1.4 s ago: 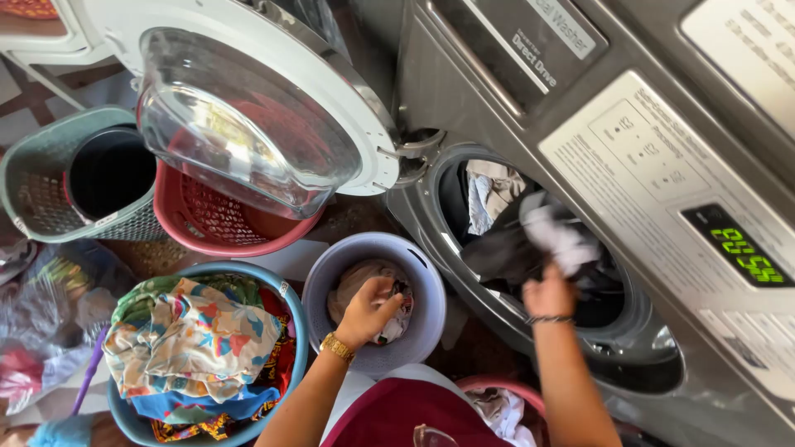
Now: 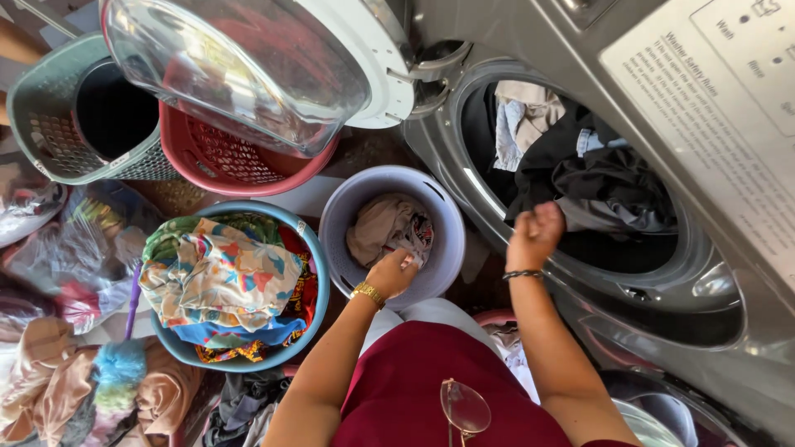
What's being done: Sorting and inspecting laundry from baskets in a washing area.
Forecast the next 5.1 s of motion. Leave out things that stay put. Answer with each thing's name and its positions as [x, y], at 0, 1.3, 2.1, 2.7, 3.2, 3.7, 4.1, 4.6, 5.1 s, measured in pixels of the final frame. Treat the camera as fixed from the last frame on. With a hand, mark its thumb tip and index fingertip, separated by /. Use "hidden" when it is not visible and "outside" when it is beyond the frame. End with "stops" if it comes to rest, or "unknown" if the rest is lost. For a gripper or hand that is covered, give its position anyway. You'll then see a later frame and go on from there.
beige elastic-waist pants: [379, 227] [379, 227] [379, 227] [379, 227] [378, 211] [408, 234] [395, 257] [385, 297] [370, 272]
left hand: [416, 265]/[410, 259] [329, 290]/[325, 290] [355, 307]/[349, 300] [371, 271]/[373, 260] [374, 249]/[369, 242] [414, 275]/[412, 284] [391, 284]/[389, 295] [372, 306]/[369, 324] [263, 258]/[284, 266]
right hand: [526, 213]/[550, 202] [413, 324]/[420, 313] [394, 334]/[398, 324] [384, 328]/[389, 315] [388, 336]/[389, 324] [384, 336]/[386, 324] [384, 328]/[391, 313] [399, 330]/[414, 307] [436, 283]/[441, 279]

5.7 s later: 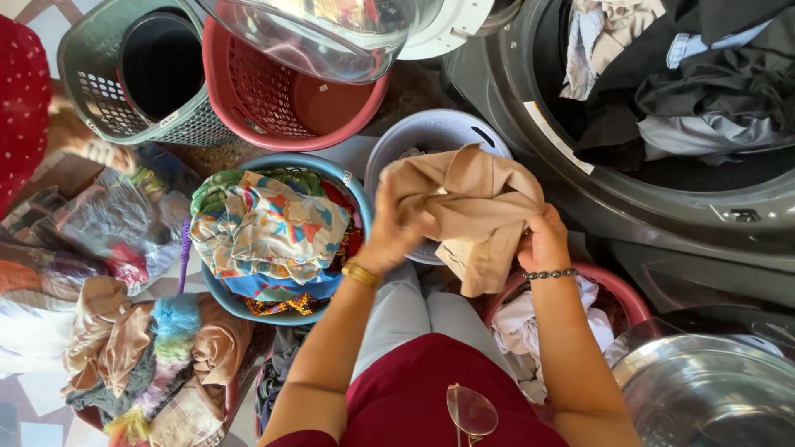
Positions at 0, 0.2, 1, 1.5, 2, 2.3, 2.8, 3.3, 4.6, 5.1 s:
beige elastic-waist pants: [470, 209] [467, 199] [456, 202] [508, 221] [505, 230] [478, 232] [492, 234] [496, 239] [460, 174] [393, 168]
left hand: [430, 221]/[391, 171] [481, 253]/[469, 207] [406, 184]/[405, 171] [411, 222]/[406, 219] [436, 267]/[431, 263] [465, 276]/[456, 252] [451, 241]/[446, 224] [444, 212]/[442, 204] [411, 154]/[426, 149] [400, 201]/[405, 217]
right hand: [524, 211]/[529, 205] [499, 212]/[501, 202] [541, 221]/[546, 208] [587, 236]/[594, 224] [564, 246]/[575, 233] [525, 262]/[528, 234] [547, 250]/[573, 210] [567, 253]/[584, 229] [518, 288]/[532, 261] [513, 296]/[522, 269]

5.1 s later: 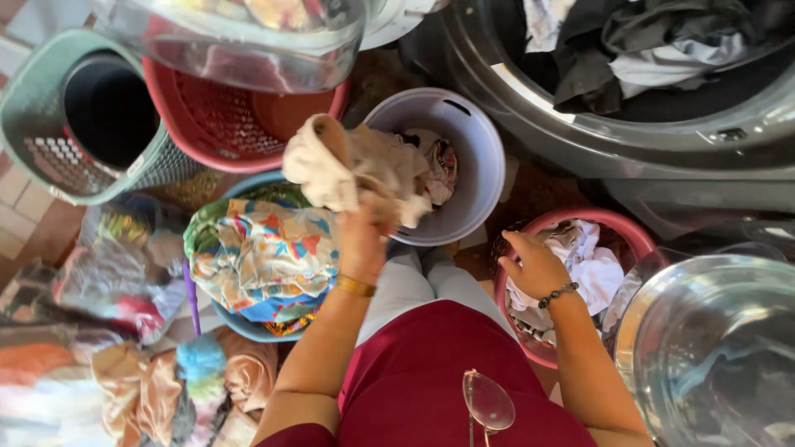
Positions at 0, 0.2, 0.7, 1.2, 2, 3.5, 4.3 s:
beige elastic-waist pants: [352, 168] [418, 199] [451, 217] [466, 211] [342, 188] [387, 217] [445, 227]
left hand: [367, 197]/[376, 212] [473, 251]/[470, 241] [489, 266]/[473, 253] [507, 269]/[492, 255] [293, 214]/[306, 198] [388, 237]/[417, 246] [460, 268]/[448, 266]
right hand: [503, 260]/[506, 232] [492, 259]/[499, 211] [499, 266]/[500, 240] [520, 260]/[525, 238] [486, 277]/[483, 257] [475, 270]/[470, 244] [495, 275]/[489, 254]

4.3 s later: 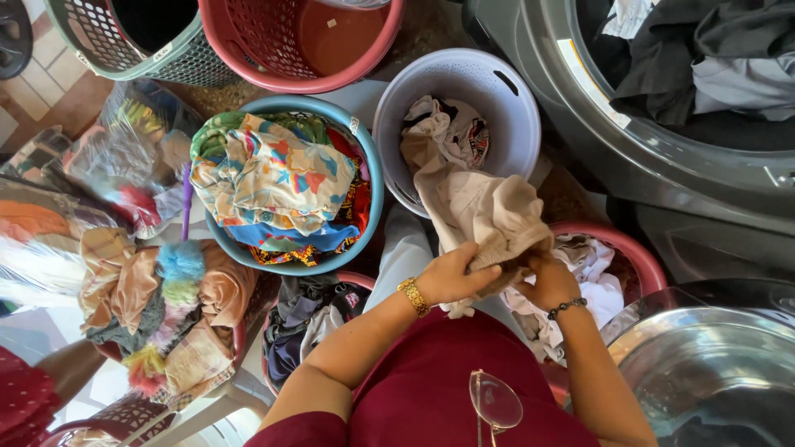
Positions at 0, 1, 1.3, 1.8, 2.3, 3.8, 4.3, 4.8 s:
beige elastic-waist pants: [487, 221] [400, 177] [399, 183] [464, 190] [486, 213] [543, 229] [536, 225] [483, 230]
left hand: [497, 272]/[480, 263] [329, 175]/[333, 177] [324, 168]/[321, 159] [401, 194]/[392, 189] [452, 222]/[437, 220] [482, 186]/[474, 186] [477, 166]/[472, 158] [448, 257]/[444, 239]
right hand: [516, 284]/[518, 262] [439, 282]/[442, 276] [438, 280]/[442, 277] [529, 253]/[529, 251] [543, 276]/[548, 273] [619, 285]/[626, 286] [611, 283]/[619, 285] [549, 295]/[553, 288]

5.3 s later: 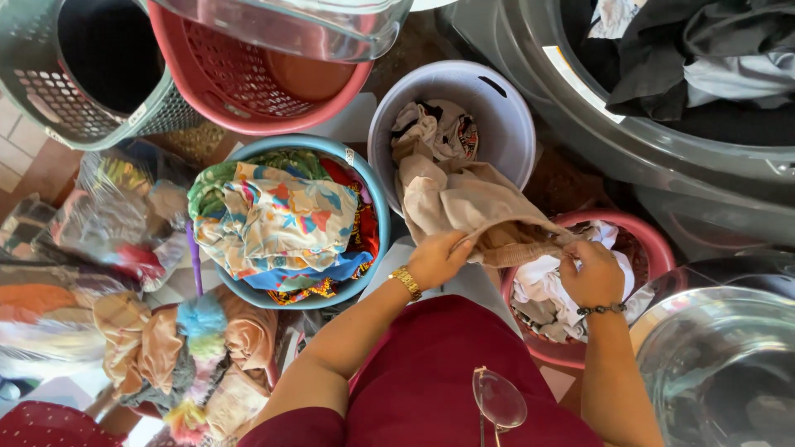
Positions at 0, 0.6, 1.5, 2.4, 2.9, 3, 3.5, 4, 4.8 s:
beige elastic-waist pants: [472, 211] [501, 193] [552, 187] [477, 209] [482, 207] [482, 205] [461, 195] [382, 101] [420, 140]
left hand: [469, 244]/[468, 242] [541, 285]/[550, 248] [516, 272]/[513, 246] [489, 271]/[484, 228] [485, 267]/[478, 224] [485, 265]/[478, 222] [448, 229]/[439, 213] [364, 139]/[355, 129] [413, 191]/[407, 181]
right hand: [567, 258]/[568, 250] [546, 231]/[559, 219] [586, 214]/[604, 182] [481, 270]/[483, 244] [479, 265]/[482, 244] [480, 265]/[481, 243] [476, 249]/[481, 219] [503, 230]/[505, 217] [515, 168]/[531, 161]

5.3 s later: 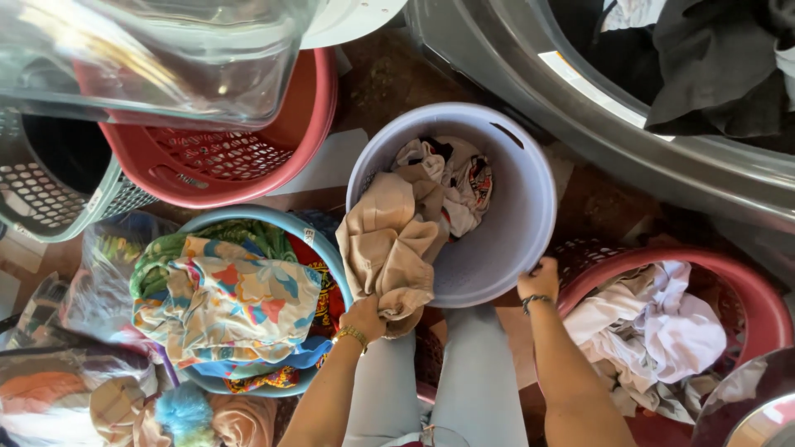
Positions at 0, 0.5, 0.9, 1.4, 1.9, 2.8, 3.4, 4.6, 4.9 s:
beige elastic-waist pants: [388, 246] [398, 253] [391, 239] [407, 262] [412, 247] [423, 228] [460, 282] outside outside
lavender laundry basket: [451, 205] [466, 238] [452, 209] [463, 221] [457, 220] [463, 197] [434, 228] [490, 437] [490, 437]
small white numbered tag: hidden hidden hidden [586, 263] [586, 263] [599, 249] [657, 322] outside outside
left hand: [386, 318]/[377, 305] [391, 322]/[380, 307] [381, 302]/[374, 293] [389, 289]/[382, 276] [415, 292]/[402, 267] [424, 257]/[411, 238] [468, 339]/[470, 324] outside outside
right hand: [523, 270]/[539, 260] [512, 301]/[522, 298] [505, 287]/[507, 285] [445, 265]/[448, 257] [452, 277]/[447, 262] [581, 254]/[585, 252] [621, 304]/[630, 284] outside/[632, 445] outside

